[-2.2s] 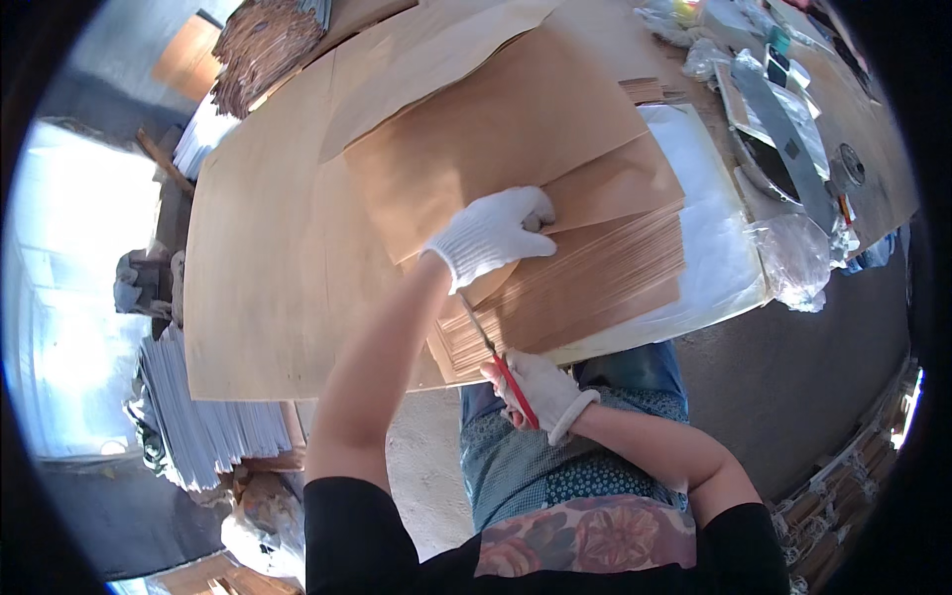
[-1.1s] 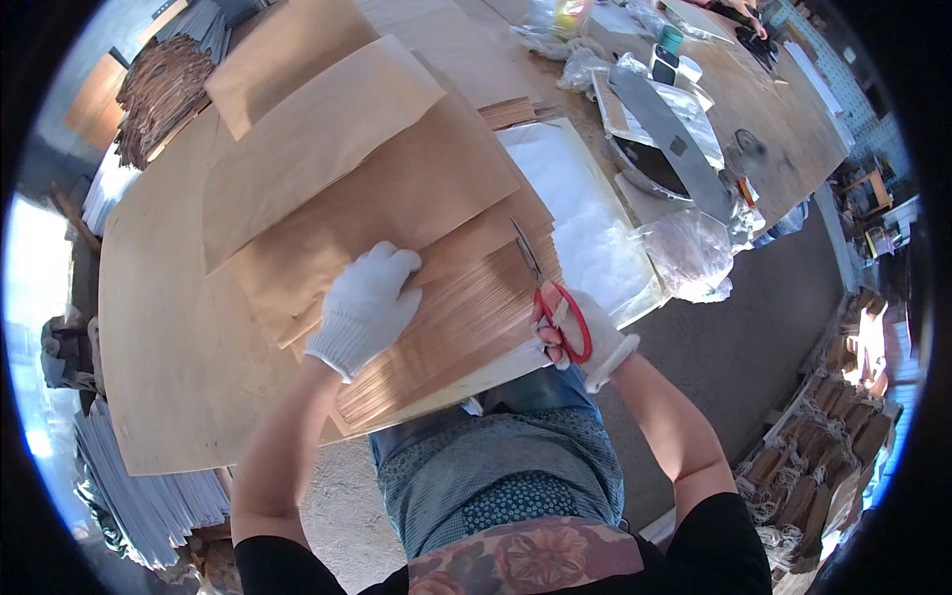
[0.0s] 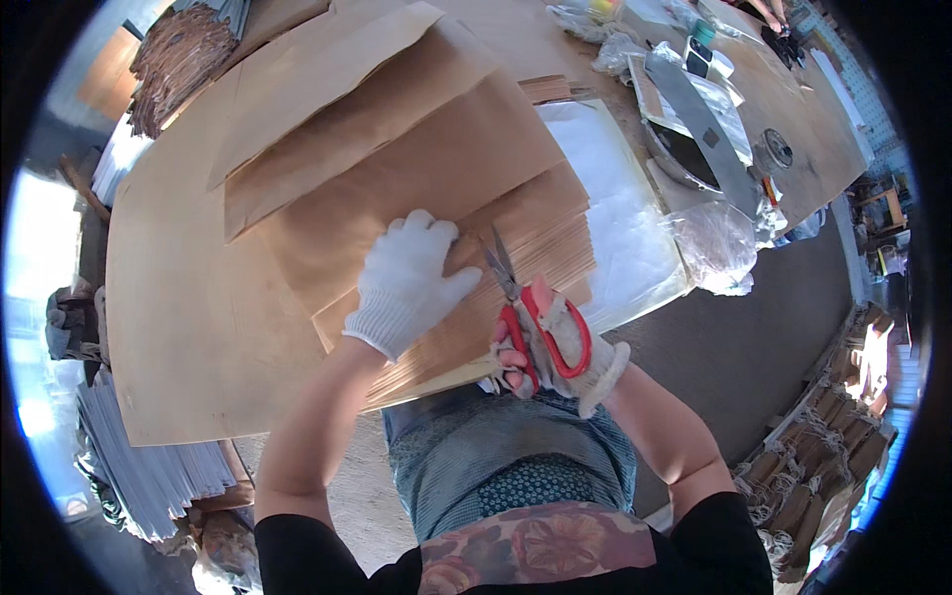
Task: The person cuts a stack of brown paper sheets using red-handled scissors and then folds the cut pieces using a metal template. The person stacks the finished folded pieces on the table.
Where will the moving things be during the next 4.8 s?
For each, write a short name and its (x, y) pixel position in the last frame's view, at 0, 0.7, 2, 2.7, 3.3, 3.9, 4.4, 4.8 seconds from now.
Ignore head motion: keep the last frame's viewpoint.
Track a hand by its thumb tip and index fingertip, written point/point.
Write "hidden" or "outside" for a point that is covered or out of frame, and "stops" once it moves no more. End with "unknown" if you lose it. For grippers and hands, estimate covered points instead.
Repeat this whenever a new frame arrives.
red-handled scissors: (524, 309) (466, 377) (580, 277) (430, 390) (532, 334) (573, 312) (430, 387) (459, 390)
bunch of brown paper sheets: (379, 156) (381, 153) (380, 147) (369, 143) (377, 153) (383, 144) (363, 145) (372, 106)
left hand: (455, 262)/(451, 240) (450, 266)/(444, 233) (451, 262)/(442, 240) (429, 224)/(427, 199) (472, 281)/(453, 246) (448, 259)/(446, 246) (449, 267)/(448, 237) (382, 179)/(389, 162)
right hand: (549, 271)/(498, 341) (463, 379)/(458, 399) (575, 265)/(568, 303) (418, 392)/(431, 416) (555, 300)/(509, 363) (570, 295)/(557, 337) (416, 401)/(426, 414) (456, 391)/(457, 411)

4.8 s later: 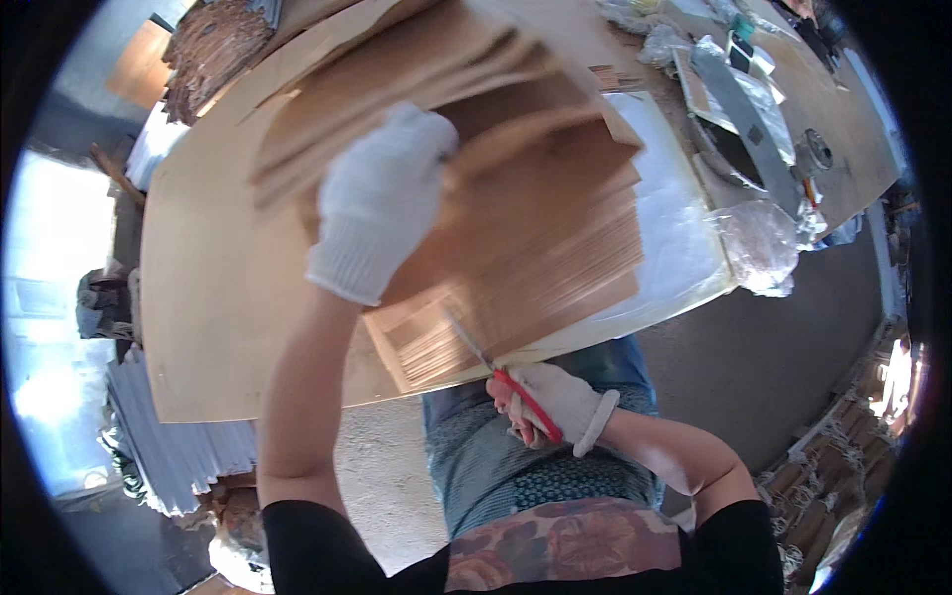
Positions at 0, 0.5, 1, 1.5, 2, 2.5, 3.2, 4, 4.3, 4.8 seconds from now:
red-handled scissors: (501, 376) (570, 286) (588, 299) (619, 289) (464, 367) (553, 335) (631, 272) (513, 368) (580, 316) (586, 301)
bunch of brown paper sheets: (424, 89) (417, 120) (421, 125) (427, 128) (414, 123) (411, 122) (421, 134) (405, 108) (416, 132) (419, 122)
left hand: (434, 162)/(441, 145) (503, 246)/(499, 226) (508, 252)/(493, 228) (491, 240)/(488, 221) (496, 244)/(494, 211) (470, 221)/(472, 199) (497, 259)/(491, 241) (447, 187)/(449, 177) (508, 274)/(496, 241) (518, 270)/(497, 237)
right hand: (499, 377)/(497, 397) (590, 255)/(548, 320) (595, 272)/(566, 325) (627, 270)/(602, 307) (453, 376)/(459, 394) (565, 319)/(526, 365) (630, 258)/(615, 300) (509, 367)/(495, 400) (604, 276)/(549, 346) (609, 271)/(559, 335)

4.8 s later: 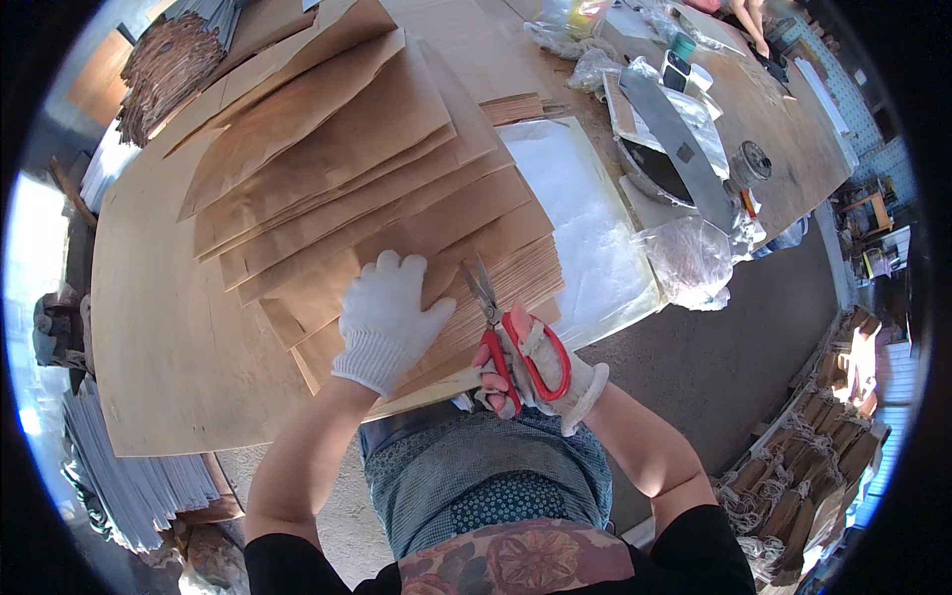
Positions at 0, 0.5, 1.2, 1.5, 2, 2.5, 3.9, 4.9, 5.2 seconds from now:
red-handled scissors: (503, 332) (542, 318) (449, 390) (495, 349) (490, 338) (528, 334) (546, 320) (388, 424) (460, 357)
bunch of brown paper sheets: (339, 161) (336, 161) (327, 130) (333, 162) (338, 169) (339, 171) (337, 169) (273, 54) (331, 76)
left hand: (437, 304)/(416, 272) (414, 308)/(410, 277) (356, 227)/(365, 216) (429, 309)/(419, 279) (434, 300)/(416, 275) (421, 303)/(415, 278) (421, 299)/(413, 279) (149, 94)/(147, 83) (400, 266)/(386, 225)
right hand: (524, 302)/(479, 366) (543, 305)/(529, 346) (453, 380)/(440, 428) (515, 310)/(470, 375) (497, 314)/(469, 374) (522, 328)/(515, 352) (544, 300)/(531, 344) (398, 425)/(393, 437) (449, 353)/(440, 374)

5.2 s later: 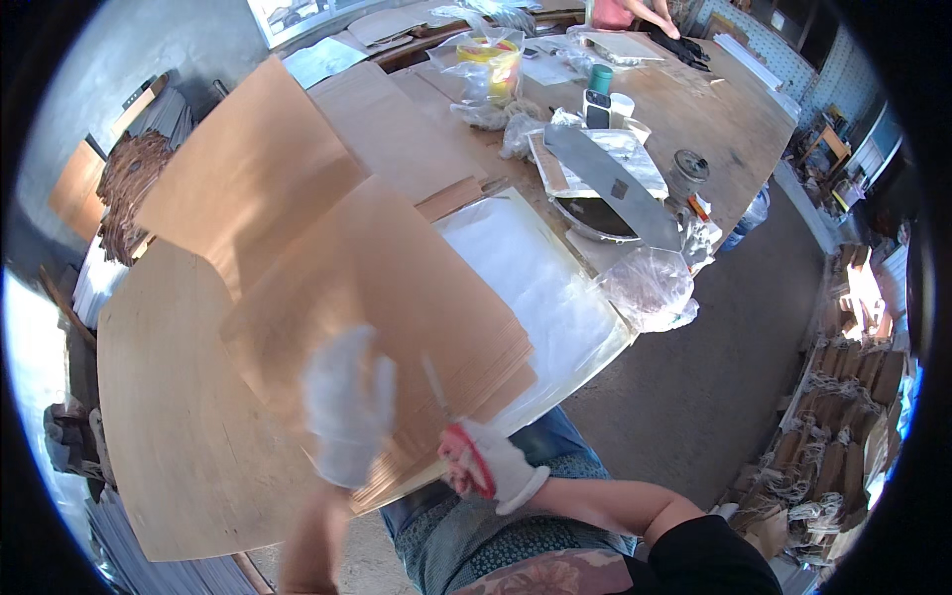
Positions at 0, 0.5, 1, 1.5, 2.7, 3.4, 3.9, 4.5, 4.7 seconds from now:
red-handled scissors: (457, 431) (486, 410) (512, 414) (441, 477) (522, 382) (409, 493) (474, 409) (522, 410) (530, 373)
bunch of brown paper sheets: (372, 305) (365, 325) (365, 309) (349, 306) (349, 303) (334, 299) (340, 306) stops
left hand: (384, 366)/(365, 335) (433, 388)/(409, 370) (410, 384)/(396, 362) (402, 390)/(398, 358) (409, 386)/(401, 378) (390, 359)/(381, 358) (427, 397)/(413, 377) (414, 384)/(406, 373) (409, 389)/(405, 372)
right hand: (445, 430)/(442, 449) (507, 380)/(466, 441) (507, 395)/(503, 436) (429, 476)/(439, 498) (517, 375)/(513, 409) (400, 490)/(419, 512) (493, 381)/(461, 443) (515, 396)/(508, 436) (522, 372)/(522, 404)

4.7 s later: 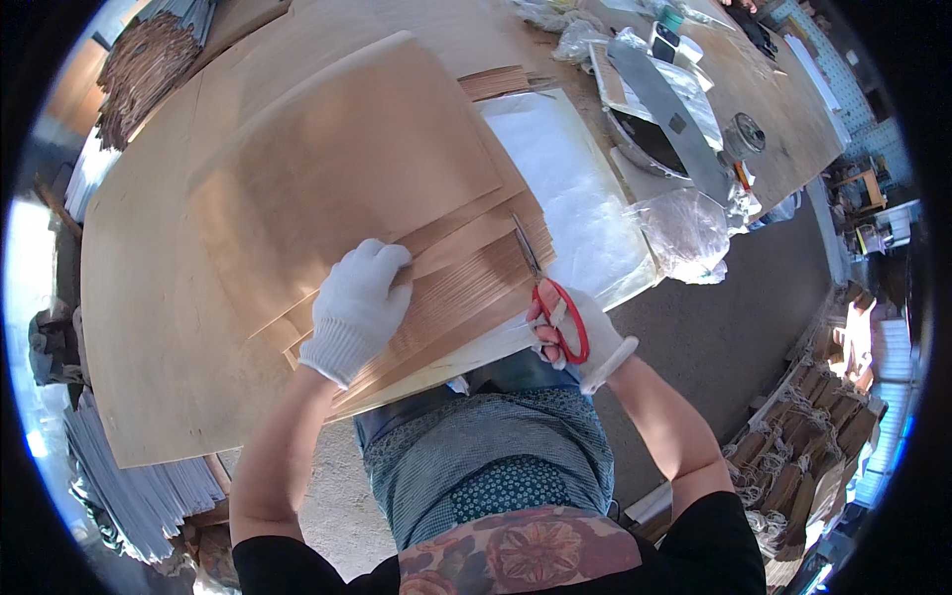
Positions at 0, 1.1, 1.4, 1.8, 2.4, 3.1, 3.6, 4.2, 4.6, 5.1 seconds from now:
red-handled scissors: (546, 289) (486, 326) (496, 329) (542, 307) (380, 402) (491, 337) (504, 335) (435, 386) (486, 316) (511, 347)
bunch of brown paper sheets: (345, 171) (337, 166) (340, 166) (343, 162) (319, 163) (338, 165) (339, 165) (326, 129) (336, 159) (343, 157)
left hand: (407, 281)/(406, 261) (428, 294)/(412, 259) (434, 293)/(411, 257) (409, 279)/(406, 259) (408, 282)/(408, 251) (429, 288)/(421, 262) (410, 286)/(413, 263) (372, 227)/(375, 220) (433, 298)/(419, 260) (420, 283)/(412, 257)
right hand: (538, 286)/(529, 322) (511, 290)/(463, 359) (513, 293)/(469, 362) (537, 294)/(525, 339) (369, 415)/(382, 433) (511, 312)/(473, 374) (501, 330)/(491, 367) (442, 385)/(433, 419) (514, 291)/(461, 359) (518, 321)/(497, 372)

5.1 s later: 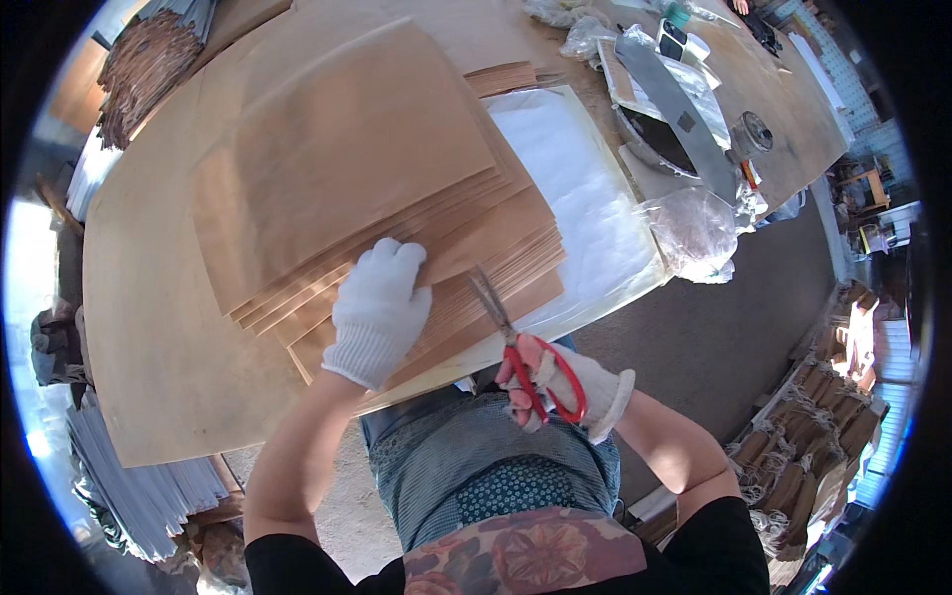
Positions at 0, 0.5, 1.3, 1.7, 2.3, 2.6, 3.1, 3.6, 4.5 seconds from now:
red-handled scissors: (518, 347) (442, 388) (496, 344) (491, 339) (509, 349) (388, 412) (507, 353) (495, 336) (389, 421)
bunch of brown paper sheets: (345, 156) (348, 154) (343, 150) (338, 155) (344, 159) (334, 150) (323, 128) (337, 149) (331, 148)
left hand: (425, 283)/(416, 256) (417, 283)/(417, 252) (431, 299)/(422, 265) (444, 303)/(423, 268) (419, 292)/(415, 261) (423, 292)/(419, 264) (402, 284)/(406, 260) (443, 301)/(423, 269) (430, 288)/(420, 285)
right hand: (525, 321)/(504, 372) (439, 386)/(438, 415) (515, 315)/(473, 373) (510, 307)/(470, 378) (501, 351)/(499, 378) (377, 430)/(395, 444) (522, 321)/(478, 383) (515, 308)/(479, 375) (382, 440)/(400, 448)

